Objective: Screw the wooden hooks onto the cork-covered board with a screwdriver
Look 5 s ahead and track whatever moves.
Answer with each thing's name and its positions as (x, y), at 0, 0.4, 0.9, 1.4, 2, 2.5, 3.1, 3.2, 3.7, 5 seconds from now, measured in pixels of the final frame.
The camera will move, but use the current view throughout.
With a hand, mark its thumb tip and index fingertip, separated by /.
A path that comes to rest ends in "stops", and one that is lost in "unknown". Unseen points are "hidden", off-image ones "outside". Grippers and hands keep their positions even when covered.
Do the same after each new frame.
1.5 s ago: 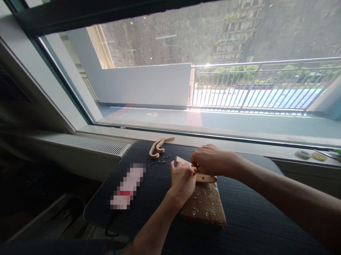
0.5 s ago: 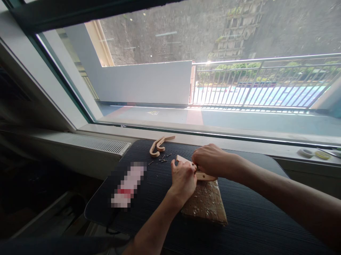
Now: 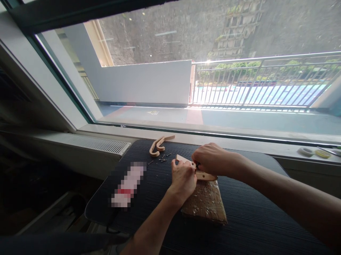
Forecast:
black-handled screwdriver: (197, 165) (199, 166) (202, 166) (205, 166) (200, 168) (204, 170) (202, 171) (201, 171) (196, 166) (198, 162)
right hand: (204, 165)/(202, 167) (203, 167)/(202, 168) (200, 170)/(204, 171) (206, 168)/(213, 169) (204, 169)/(207, 170) (209, 171)/(210, 172) (208, 172)/(208, 173) (207, 171)/(207, 172) (200, 167)/(200, 167) (204, 164)/(201, 165)

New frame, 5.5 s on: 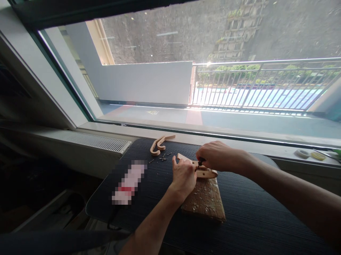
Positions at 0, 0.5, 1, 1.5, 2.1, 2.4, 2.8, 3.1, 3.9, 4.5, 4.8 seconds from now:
right hand: (207, 162)/(204, 165) (202, 161)/(202, 163) (202, 163)/(201, 164) (204, 162)/(205, 164) (202, 160)/(205, 163) (206, 160)/(203, 161) (206, 160)/(202, 159) (201, 158)/(203, 161) (199, 158)/(203, 164) (202, 162)/(200, 162) (201, 162)/(200, 162)

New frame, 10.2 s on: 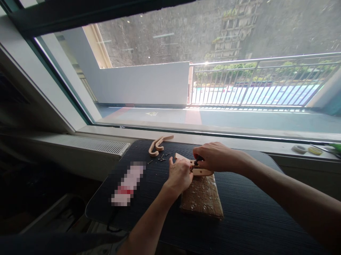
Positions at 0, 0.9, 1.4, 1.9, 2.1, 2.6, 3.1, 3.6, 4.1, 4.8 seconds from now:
black-handled screwdriver: (198, 159) (200, 159) (201, 156) (205, 154) (205, 154) (206, 155) (204, 156) (200, 153) stops
curved wooden hook: (199, 172) (199, 171) (198, 169) (196, 165) (196, 164) (196, 164) (198, 169) stops
small metal screw: (191, 170) (192, 170) (193, 166) (193, 160) (193, 159) (193, 160) (194, 164) (194, 168) stops
left hand: (191, 172)/(192, 171) (190, 171)/(193, 168) (188, 167)/(191, 161) (189, 167)/(192, 165) (189, 165)/(191, 167) (191, 163)/(194, 159) (193, 167)/(196, 165) (191, 168)/(194, 169) (192, 170)/(193, 172) (192, 171)/(194, 168)
right hand: (198, 163)/(199, 161) (200, 161)/(202, 163) (200, 158)/(200, 158) (204, 155)/(203, 157) (204, 155)/(204, 158) (205, 156)/(205, 159) (200, 158)/(202, 159) (199, 155)/(199, 156) (194, 157)/(191, 154) (197, 155)/(191, 151)

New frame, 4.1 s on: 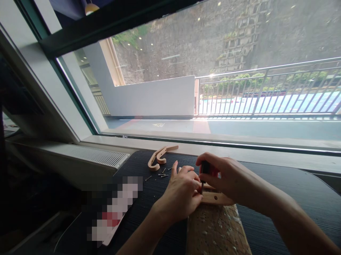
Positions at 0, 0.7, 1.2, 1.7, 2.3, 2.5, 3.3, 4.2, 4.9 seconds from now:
left hand: (201, 195)/(203, 198) (200, 196)/(205, 192) (197, 199)/(203, 192) (201, 193)/(209, 165) (201, 192)/(203, 159) (201, 192)/(205, 161) (202, 191)/(204, 162) (202, 192)/(209, 178) (201, 192)/(207, 171)
right hand: (202, 175)/(198, 169) (207, 172)/(198, 165) (208, 172)/(200, 164) (208, 172)/(201, 166) (211, 173)/(201, 165) (212, 172)/(205, 169) (210, 174)/(206, 170) (205, 172)/(201, 166) (209, 171)/(197, 162)

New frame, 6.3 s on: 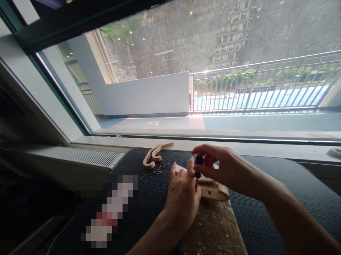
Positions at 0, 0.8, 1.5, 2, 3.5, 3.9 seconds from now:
black-handled screwdriver: (199, 165) (199, 166) (196, 168) (196, 170) (199, 164) (201, 159)
left hand: (196, 185)/(199, 171) (196, 185)/(198, 169) (195, 185)/(198, 178) (195, 186)/(199, 174) (196, 186)/(200, 179) (197, 186)/(197, 165)
right hand: (197, 165)/(192, 157) (198, 163)/(193, 160) (193, 165)/(185, 163) (196, 170)/(184, 161) (196, 166)/(197, 163) (197, 157)/(203, 161)

